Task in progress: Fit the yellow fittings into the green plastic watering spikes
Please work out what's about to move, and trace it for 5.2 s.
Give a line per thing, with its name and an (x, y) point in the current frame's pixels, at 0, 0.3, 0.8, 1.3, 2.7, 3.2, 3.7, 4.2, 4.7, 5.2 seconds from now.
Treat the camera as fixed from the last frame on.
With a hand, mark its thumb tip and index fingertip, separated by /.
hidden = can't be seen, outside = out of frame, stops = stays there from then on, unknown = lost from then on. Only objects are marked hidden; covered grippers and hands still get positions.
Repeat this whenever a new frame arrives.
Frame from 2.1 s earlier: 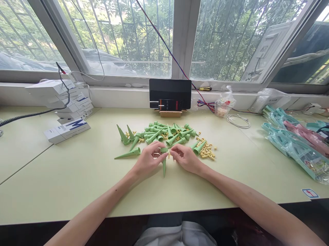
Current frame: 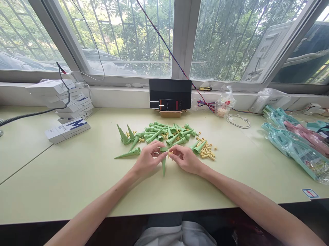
right hand: (169, 155)/(168, 154) (170, 155)/(168, 155) (170, 154)/(168, 153) (170, 153)/(169, 154) (170, 154)/(169, 156) (171, 153)/(174, 160) (172, 152)/(173, 160) (170, 154)/(171, 155) (171, 154)/(174, 158) (171, 154)/(177, 160)

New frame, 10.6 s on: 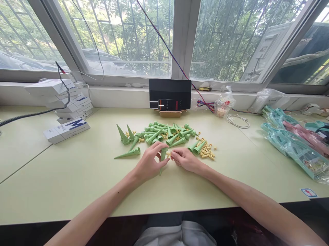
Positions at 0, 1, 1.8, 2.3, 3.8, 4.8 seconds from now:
green plastic watering spike: (162, 159) (161, 155) (164, 154) (165, 154) (169, 150) (171, 148)
small yellow fitting: (169, 155) (165, 149) (165, 152) (164, 152) (164, 153) (163, 150)
left hand: (168, 157)/(170, 149) (167, 152)/(164, 143) (165, 154)/(161, 147) (163, 151)/(162, 147) (164, 154)/(167, 154) (168, 151)/(166, 151)
right hand: (170, 153)/(176, 161) (166, 163)/(173, 169) (167, 167)/(173, 169) (168, 167)/(174, 168) (170, 156)/(176, 162) (170, 155)/(169, 149)

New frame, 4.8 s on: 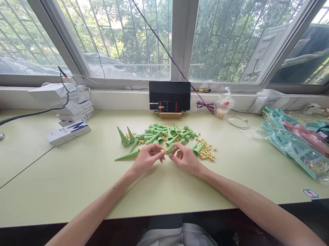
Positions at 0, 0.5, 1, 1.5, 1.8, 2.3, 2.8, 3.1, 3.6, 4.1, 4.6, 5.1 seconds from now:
green plastic watering spike: (171, 149) (172, 151) (171, 152) (170, 153) (170, 154) (156, 140) (131, 137) (128, 141) stops
small yellow fitting: (163, 152) (166, 154) (167, 156) (167, 157) hidden hidden hidden hidden hidden hidden (129, 147) (129, 147)
left hand: (168, 153)/(166, 152) (169, 156)/(167, 157) (170, 158)/(166, 159) (170, 157)/(169, 157) (169, 156)/(169, 159) (152, 144)/(154, 146) (131, 140)/(127, 147) (130, 143)/(126, 150) unknown
right hand: (170, 156)/(169, 151) (170, 153)/(180, 159) (170, 154)/(180, 159) (169, 154)/(180, 160) (168, 155)/(177, 161) (170, 154)/(168, 155) (170, 154)/(169, 157) (170, 154)/(169, 157) (170, 154)/(169, 157) (170, 155)/(169, 158) (170, 155)/(171, 161) (171, 157)/(172, 163)

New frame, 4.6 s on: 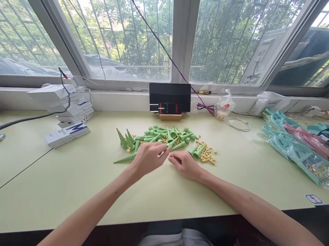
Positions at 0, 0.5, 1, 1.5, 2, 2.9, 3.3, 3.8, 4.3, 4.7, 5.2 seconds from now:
green plastic watering spike: (179, 146) (179, 146) (179, 146) (179, 146) (181, 148) (178, 143) (178, 145) (174, 152) (171, 151) (172, 151) (168, 152)
left hand: (169, 149)/(159, 159) (169, 145)/(166, 151) (171, 149)/(170, 153) (173, 152)/(171, 153) (172, 153)/(171, 157) (172, 149)/(171, 151) (174, 150)/(172, 154) (175, 145)/(176, 141) (174, 143)/(173, 141) (173, 142)/(168, 141) (172, 141)/(169, 140)
right hand: (170, 158)/(171, 164) (171, 160)/(172, 166) (171, 161)/(174, 168) (160, 187)/(166, 192) (169, 166)/(173, 172) (184, 139)/(184, 138) (184, 140)/(185, 142) (179, 146)/(179, 145) (179, 145)/(178, 143) (176, 149)/(177, 148) (177, 150)/(178, 151)

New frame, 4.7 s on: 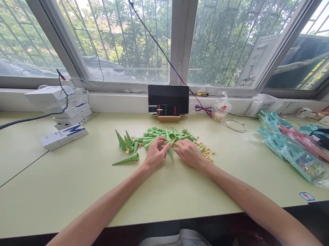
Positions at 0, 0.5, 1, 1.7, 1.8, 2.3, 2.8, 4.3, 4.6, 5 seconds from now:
left hand: (172, 143)/(167, 142) (171, 142)/(167, 142) (171, 143)/(169, 141) (170, 141)/(170, 144) (170, 141)/(170, 145) (170, 141)/(170, 145) (171, 142)/(170, 146) (172, 144)/(172, 146) stops
right hand: (175, 150)/(176, 149) (176, 151)/(177, 152) (177, 151)/(176, 151) (182, 147)/(179, 151) (182, 148)/(179, 151) (179, 150)/(181, 152) (179, 150)/(179, 154) (173, 152)/(172, 151) stops

